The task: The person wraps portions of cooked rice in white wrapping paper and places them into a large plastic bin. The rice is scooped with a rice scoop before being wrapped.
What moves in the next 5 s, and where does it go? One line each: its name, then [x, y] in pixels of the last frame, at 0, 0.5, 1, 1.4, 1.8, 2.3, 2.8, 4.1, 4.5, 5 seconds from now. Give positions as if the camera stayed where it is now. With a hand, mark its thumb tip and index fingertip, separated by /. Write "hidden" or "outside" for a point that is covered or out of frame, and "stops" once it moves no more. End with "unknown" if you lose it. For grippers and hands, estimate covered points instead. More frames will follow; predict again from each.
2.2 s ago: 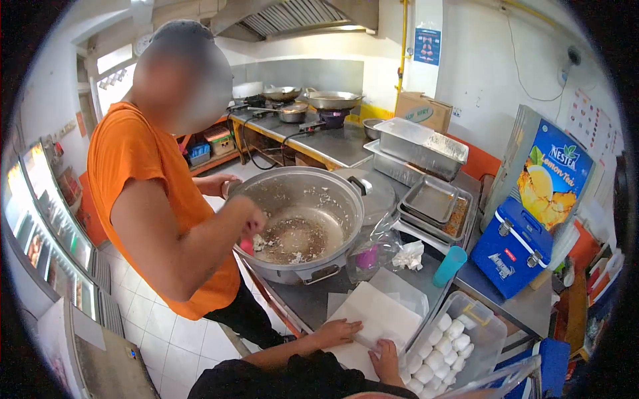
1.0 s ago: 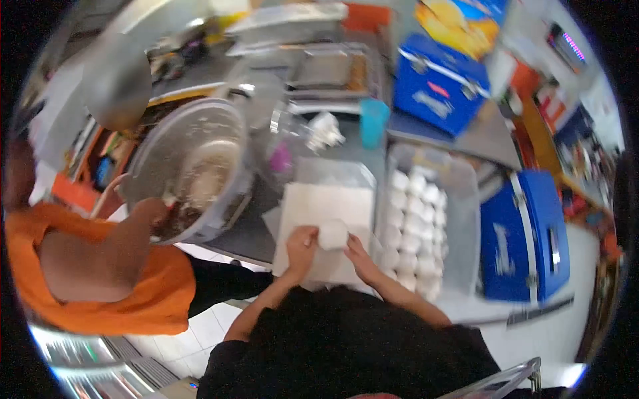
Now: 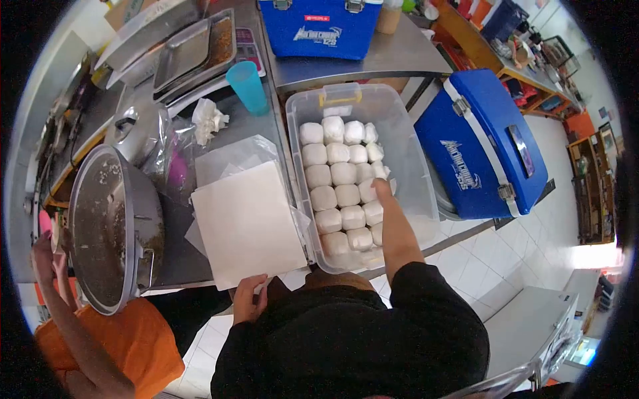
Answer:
left hand: [264, 288]/[263, 276] [257, 282]/[254, 269] [252, 273]/[250, 268] [247, 270]/[246, 266] [234, 279]/[232, 275] [233, 276]/[227, 273] [233, 274]/[226, 273] [236, 281]/[232, 275] [230, 275]/[230, 274] [238, 293]/[236, 288]
right hand: [366, 185]/[368, 179] [367, 183]/[371, 175] [275, 264]/[276, 260] [267, 260]/[270, 252] [285, 260]/[277, 258] [285, 261]/[278, 260] [285, 262]/[278, 260] [286, 276]/[280, 264] [276, 270]/[272, 260] [285, 271]/[282, 265]

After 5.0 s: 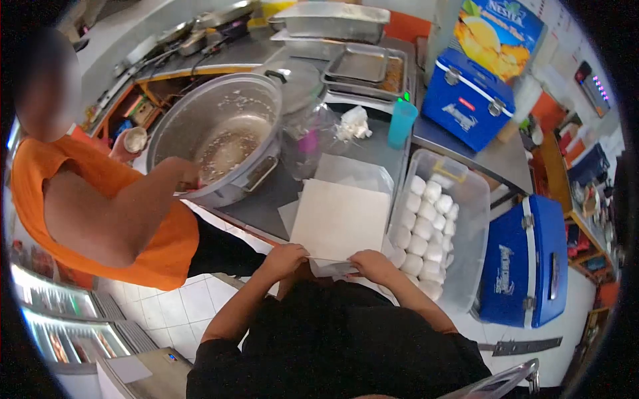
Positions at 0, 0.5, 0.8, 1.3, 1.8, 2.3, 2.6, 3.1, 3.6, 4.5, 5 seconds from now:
stack of white wrapping paper: [340, 220] [340, 222] [339, 224] [335, 219] [332, 205] [325, 173] [318, 165] [335, 219] [344, 207] [339, 214] [344, 219]
left hand: [303, 261]/[304, 256] [294, 256]/[296, 250] [287, 232]/[290, 224] [308, 271]/[315, 262] [313, 248]/[294, 228] [313, 254]/[303, 225] [314, 255]/[315, 226] [330, 263]/[332, 235] [331, 262]/[337, 233] [426, 232]/[441, 206] [389, 223]/[405, 199]
right hand: [353, 267]/[352, 262] [360, 263]/[351, 258] [368, 214]/[357, 211] [383, 242]/[369, 239] [387, 201]/[370, 198] [376, 156]/[361, 151] [366, 137]/[351, 131] [381, 225]/[367, 215] [382, 218]/[369, 204] [367, 270]/[366, 262] unknown

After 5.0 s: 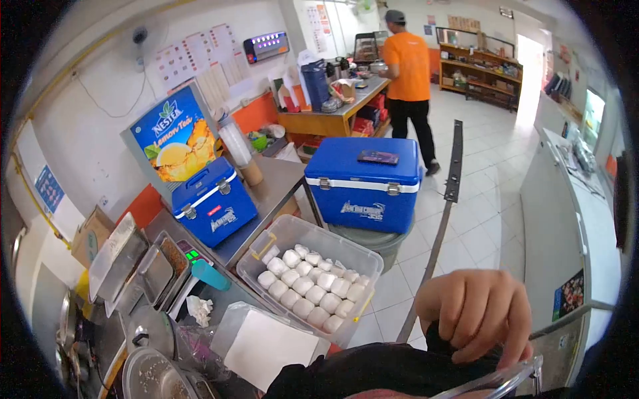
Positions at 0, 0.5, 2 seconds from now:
left hand: [276, 322]/[260, 303] [308, 347]/[294, 330] [289, 394]/[270, 383]

